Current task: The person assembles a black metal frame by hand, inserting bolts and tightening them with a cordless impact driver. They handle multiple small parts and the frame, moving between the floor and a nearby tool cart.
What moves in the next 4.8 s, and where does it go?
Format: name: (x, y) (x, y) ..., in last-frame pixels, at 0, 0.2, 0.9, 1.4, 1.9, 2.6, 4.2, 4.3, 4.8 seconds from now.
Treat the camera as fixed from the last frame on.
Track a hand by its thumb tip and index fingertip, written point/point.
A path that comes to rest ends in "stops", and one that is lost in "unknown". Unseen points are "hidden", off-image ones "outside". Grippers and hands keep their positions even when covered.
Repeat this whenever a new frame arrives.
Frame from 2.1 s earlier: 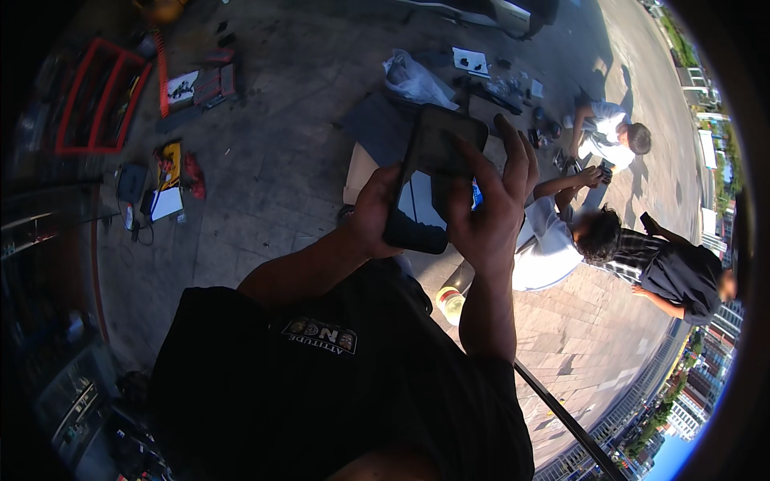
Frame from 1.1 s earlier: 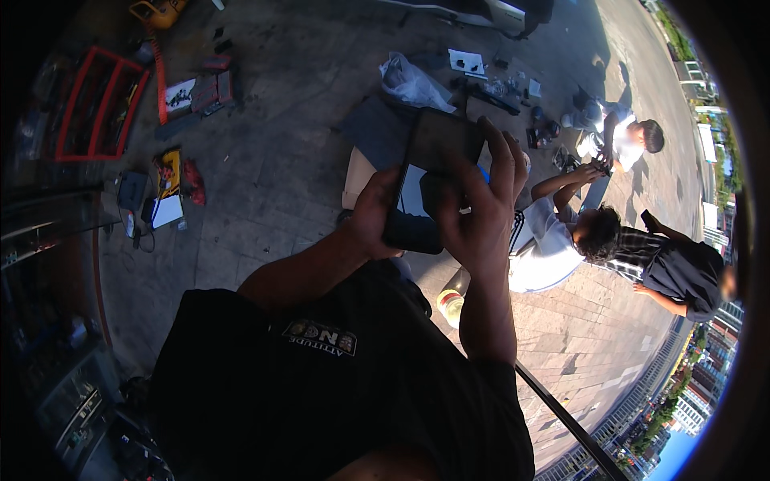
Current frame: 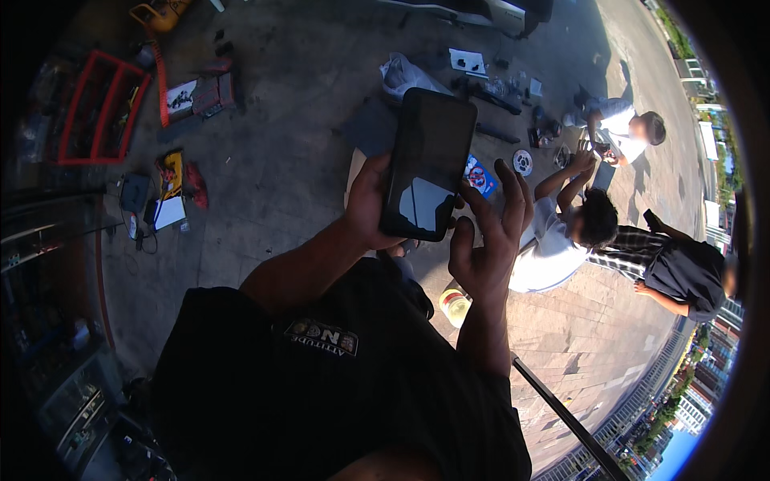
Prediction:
black smartphone: (427, 164) (431, 168) (424, 167) (334, 172) (402, 205) (424, 244) (405, 121) (394, 106) (348, 115)
open cardboard box with black foam: (367, 142) (367, 142) (367, 142) (367, 142) (367, 142) (375, 161) (308, 124) stops
left hand: (385, 147)/(442, 154) (392, 153)/(443, 159) (381, 153)/(440, 163) (303, 171)/(348, 164) (375, 225)/(398, 219) (409, 250)/(431, 246) (389, 126)/(410, 129) (380, 104)/(399, 108) (335, 116)/(346, 112)
right hand: (468, 221)/(463, 188) (466, 217)/(457, 181) (482, 215)/(478, 182) (460, 257)/(459, 247) (459, 216)/(457, 213) (413, 188)/(416, 179) (447, 191)/(441, 193) (459, 153)/(455, 156) (415, 105)/(411, 104)

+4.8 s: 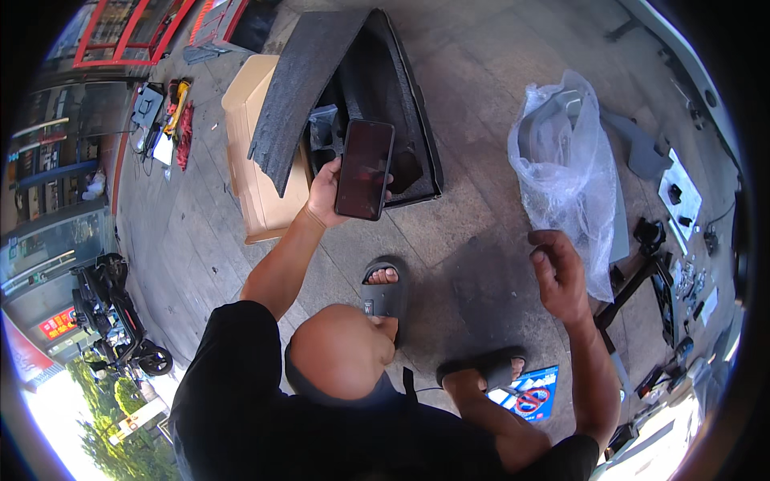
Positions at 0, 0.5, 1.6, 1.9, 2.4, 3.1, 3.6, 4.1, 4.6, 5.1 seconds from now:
black U-shaped metal frame: (635, 315) (635, 315) (635, 315) (635, 315) (628, 314) (632, 321) (479, 278) (473, 297) (476, 297) (481, 311)
left hand: (343, 153)/(379, 154) (333, 156)/(343, 153) (329, 164)/(319, 156) (502, 311)/(512, 293) (597, 357)/(608, 344) (577, 354)/(585, 347) (376, 287)/(385, 285) (397, 291)/(410, 294) (394, 282)/(409, 284) (410, 289)/(436, 261)
right hand: (541, 256)/(536, 242) (514, 273)/(512, 261) (621, 355)/(625, 343) (656, 355)/(665, 347) (662, 310)/(669, 296) (675, 336)/(681, 325) (553, 295)/(569, 288) (528, 307)/(539, 301) (515, 302)/(531, 293) (543, 324)/(568, 301)

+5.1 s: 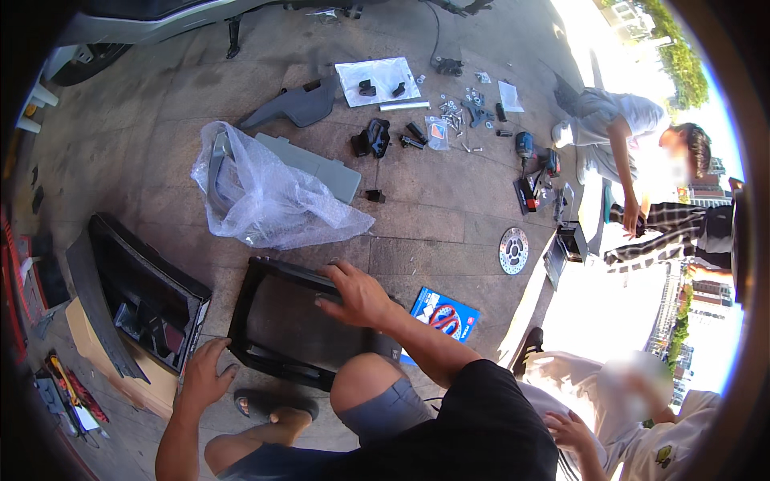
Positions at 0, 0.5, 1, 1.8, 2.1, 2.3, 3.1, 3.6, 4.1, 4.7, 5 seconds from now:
left hand: (234, 370)/(227, 341) outside outside outside unknown
right hand: (321, 303)/(323, 269) outside outside/(244, 479) (26, 321)/(35, 318) unknown

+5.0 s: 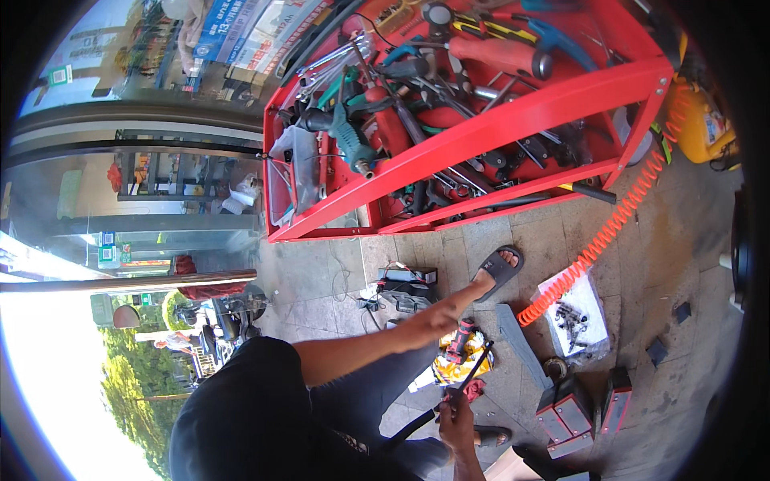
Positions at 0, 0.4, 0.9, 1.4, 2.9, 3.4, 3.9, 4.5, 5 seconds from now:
long black socket tool: (470, 375) (478, 378) (471, 395) (462, 398) (489, 427) (462, 439) (462, 442) (510, 378) (488, 400)
left hand: (454, 329)/(459, 314) (473, 383)/(478, 384) (433, 329)/(437, 315) (458, 285)/(464, 279) (458, 227)/(456, 205) (456, 227)/(445, 187) (418, 195)/(408, 173) (388, 220)/(383, 202) (398, 239)/(392, 202)
right hand: (444, 404)/(449, 394) (438, 401)/(443, 394) (452, 411)/(451, 403) (441, 418)/(445, 410) (463, 444)/(468, 435) (441, 447)/(444, 440) (457, 443)/(454, 440) (503, 382)/(499, 381) (480, 402)/(475, 404)

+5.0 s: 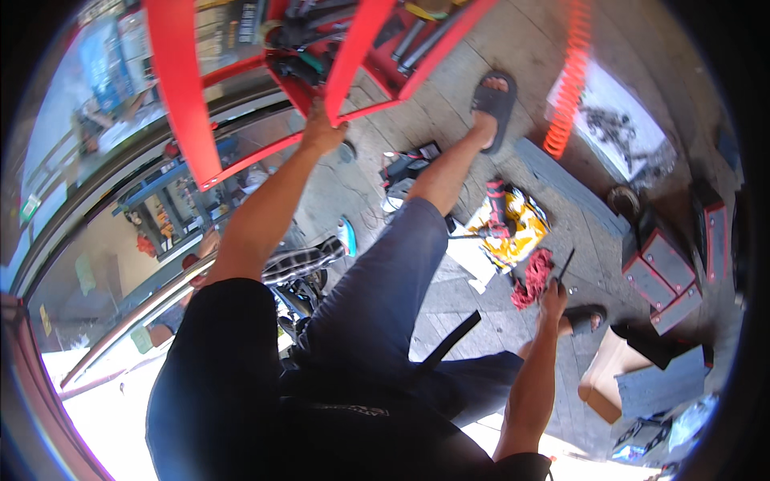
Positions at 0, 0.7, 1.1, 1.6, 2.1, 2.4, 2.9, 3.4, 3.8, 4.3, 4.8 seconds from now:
long black socket tool: (562, 273) (631, 252) (637, 442) (524, 473) (460, 474) outside outside outside outside outside hidden
left hand: (347, 123)/(320, 93) (215, 148)/(216, 144) (255, 214)/(265, 199) (491, 442)/(506, 424) outside outside outside outside outside outside outside
right hand: (553, 278)/(549, 283) (628, 274)/(622, 276) (627, 441)/(624, 438) (435, 413)/(437, 405) (451, 474)/(455, 470) outside outside outside outside outside outside

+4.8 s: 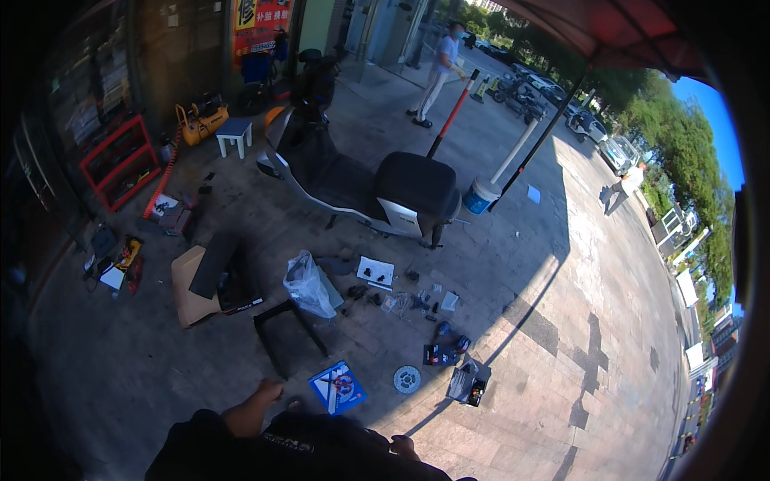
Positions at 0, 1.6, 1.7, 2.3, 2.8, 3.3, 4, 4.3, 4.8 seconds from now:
long black socket tool: hidden (380, 453) (382, 453) (398, 433) (428, 383) (393, 348) (306, 350) (311, 342) (310, 340)
left hand: (283, 385)/(282, 389) (282, 419)/(279, 420) (282, 421)/(279, 422) (285, 435)/(282, 433) (330, 450)/(329, 451) (287, 432)/(290, 438) (229, 309)/(231, 300) stops
right hand: (386, 447)/(391, 444) (381, 451)/(378, 450) (381, 452)/(378, 453) (393, 444)/(393, 439) (432, 403)/(431, 401) (396, 361)/(394, 362) (314, 353)/(310, 354) (317, 347)/(313, 348) (319, 343)/(313, 341)

